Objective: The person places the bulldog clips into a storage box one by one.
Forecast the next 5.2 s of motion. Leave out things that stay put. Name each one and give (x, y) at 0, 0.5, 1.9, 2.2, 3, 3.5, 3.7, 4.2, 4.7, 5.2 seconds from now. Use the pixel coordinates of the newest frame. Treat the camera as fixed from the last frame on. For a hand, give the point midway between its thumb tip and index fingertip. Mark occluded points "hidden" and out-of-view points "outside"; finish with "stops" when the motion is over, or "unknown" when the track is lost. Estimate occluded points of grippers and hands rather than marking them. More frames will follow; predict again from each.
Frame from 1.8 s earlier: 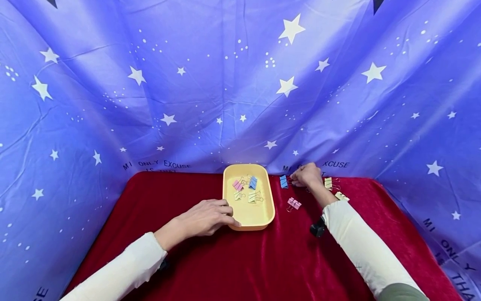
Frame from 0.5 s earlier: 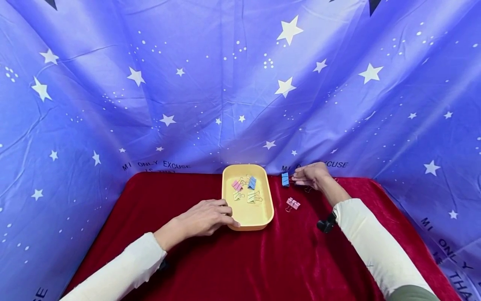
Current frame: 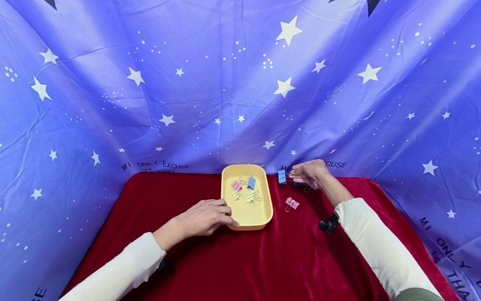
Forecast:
blue bulldog clip: (282, 176) (272, 170) (244, 192) (239, 195) (233, 203) stops
right hand: (299, 170) (291, 164) (257, 182) (251, 186) (246, 190) (263, 181) (270, 179) (285, 178) (302, 179) (321, 184)

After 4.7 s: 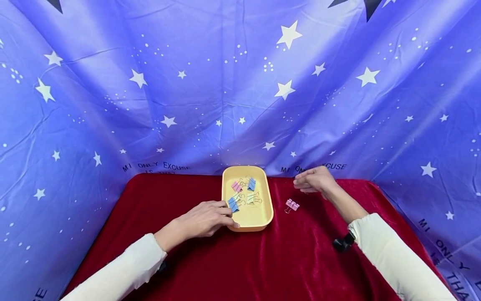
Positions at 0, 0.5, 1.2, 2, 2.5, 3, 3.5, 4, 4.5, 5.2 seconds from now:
yellow bulldog clip: hidden hidden (338, 198) (337, 196) (339, 197) (331, 195) (323, 193) (309, 189) (295, 185) (270, 185)
right hand: (302, 180) (321, 186) (347, 196) (347, 197) (358, 196) unknown

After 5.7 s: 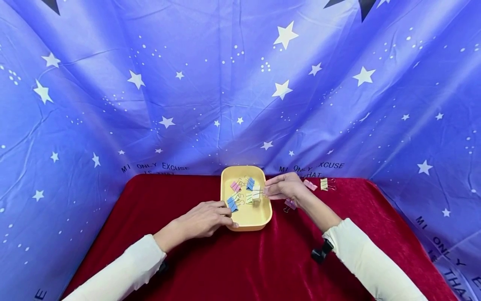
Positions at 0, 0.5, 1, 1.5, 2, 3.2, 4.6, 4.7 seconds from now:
yellow bulldog clip: (256, 195) (251, 202) (253, 211) stops
pink bulldog clip: (291, 204) (291, 204) (291, 204) (290, 203) (288, 202) (284, 201) (277, 186) (276, 185)
right hand: (272, 189) (266, 196) (273, 193) (288, 195) (296, 201) (299, 201) (292, 183) (291, 182)

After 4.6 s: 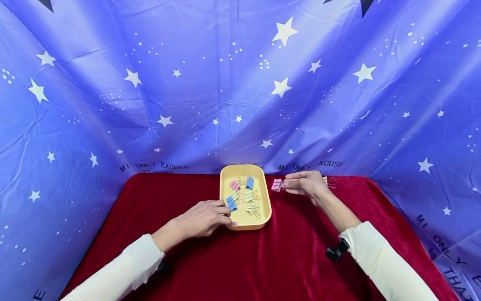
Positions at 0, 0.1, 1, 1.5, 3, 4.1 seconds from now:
pink bulldog clip: (277, 185) (275, 184) (266, 187) (253, 194) (241, 201) (241, 201)
right hand: (291, 181) (290, 181) (281, 182) (265, 190) (284, 186) (328, 177)

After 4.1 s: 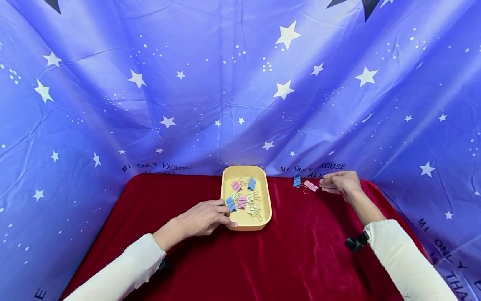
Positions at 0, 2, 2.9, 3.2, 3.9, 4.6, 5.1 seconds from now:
yellow bulldog clip: (323, 183) hidden (320, 180) (311, 178) (293, 183) (268, 191) (258, 203)

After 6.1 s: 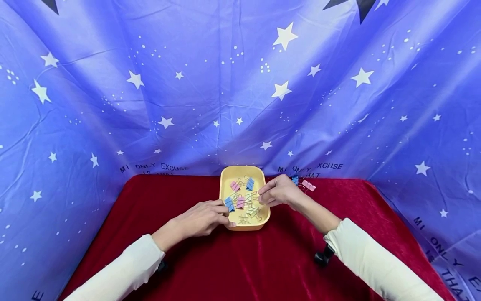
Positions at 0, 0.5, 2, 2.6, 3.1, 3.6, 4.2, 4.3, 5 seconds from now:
pink bulldog clip: (309, 186) hidden (307, 184) (310, 185) (314, 189) (309, 185) (296, 180) (292, 177) (270, 179)
right hand: (266, 199) (283, 190) (316, 181) (322, 183) (332, 185) (325, 184) (312, 178) (309, 175) (287, 174)

